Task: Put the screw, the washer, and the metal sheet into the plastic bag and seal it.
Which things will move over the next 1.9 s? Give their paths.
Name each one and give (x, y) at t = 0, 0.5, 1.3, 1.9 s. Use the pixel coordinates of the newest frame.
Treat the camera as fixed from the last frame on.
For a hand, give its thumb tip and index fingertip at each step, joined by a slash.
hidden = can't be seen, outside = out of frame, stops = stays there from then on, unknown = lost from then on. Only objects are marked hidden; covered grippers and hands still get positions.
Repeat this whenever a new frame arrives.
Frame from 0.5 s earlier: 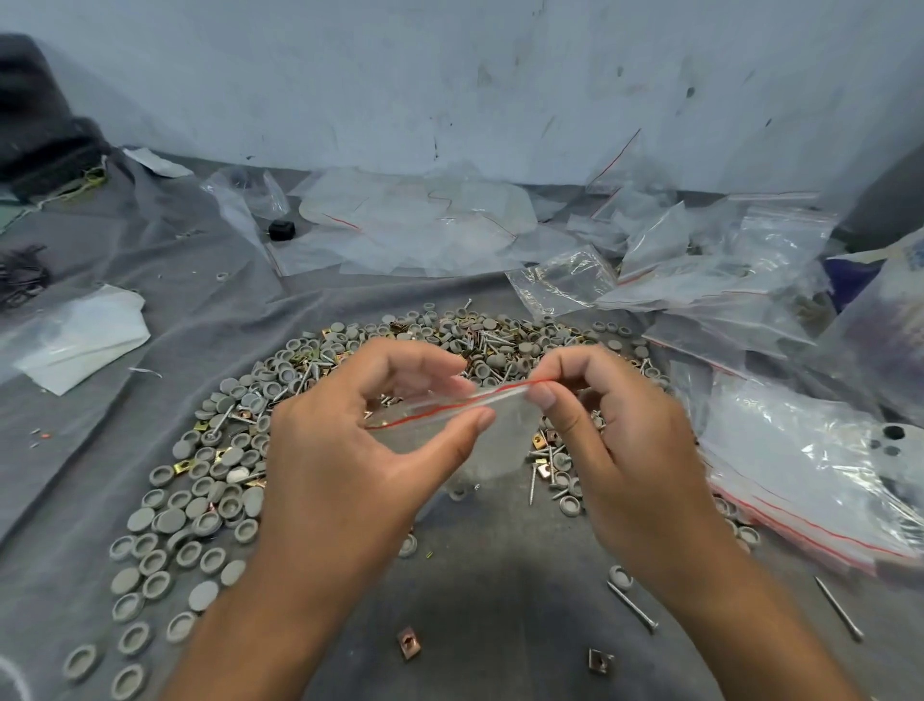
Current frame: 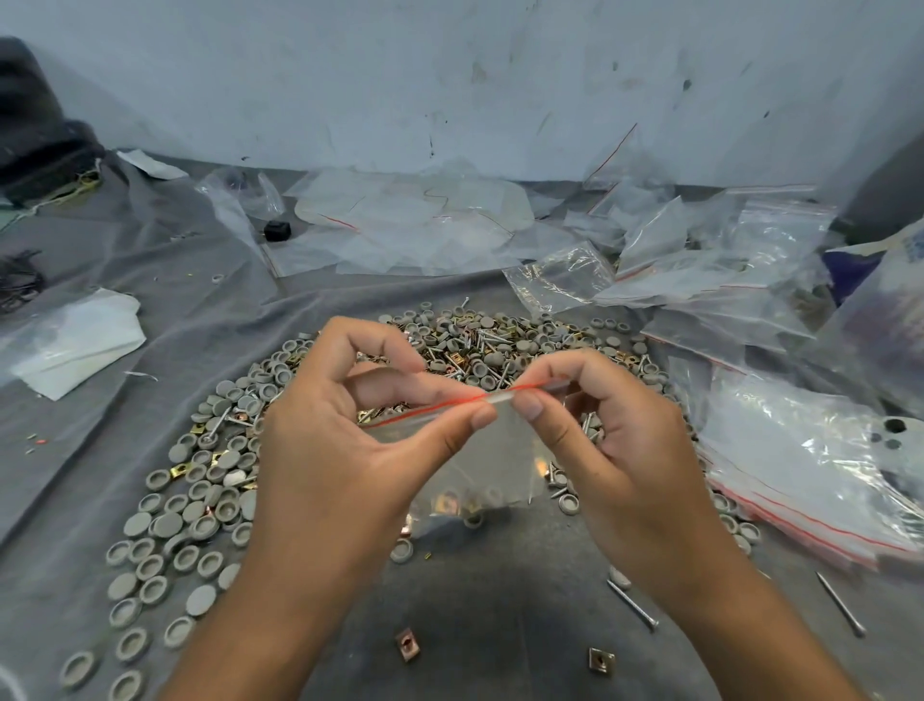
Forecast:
clear zip bag with red seal containing hardware: (469, 457) (495, 440) (501, 451) (707, 122)
left hand: (502, 401)/(417, 361) (474, 381)/(386, 369) (473, 390)/(390, 353) (356, 336)/(354, 303)
right hand: (520, 388)/(512, 389) (578, 357)/(564, 353) (515, 388)/(563, 352) (748, 57)/(775, 45)

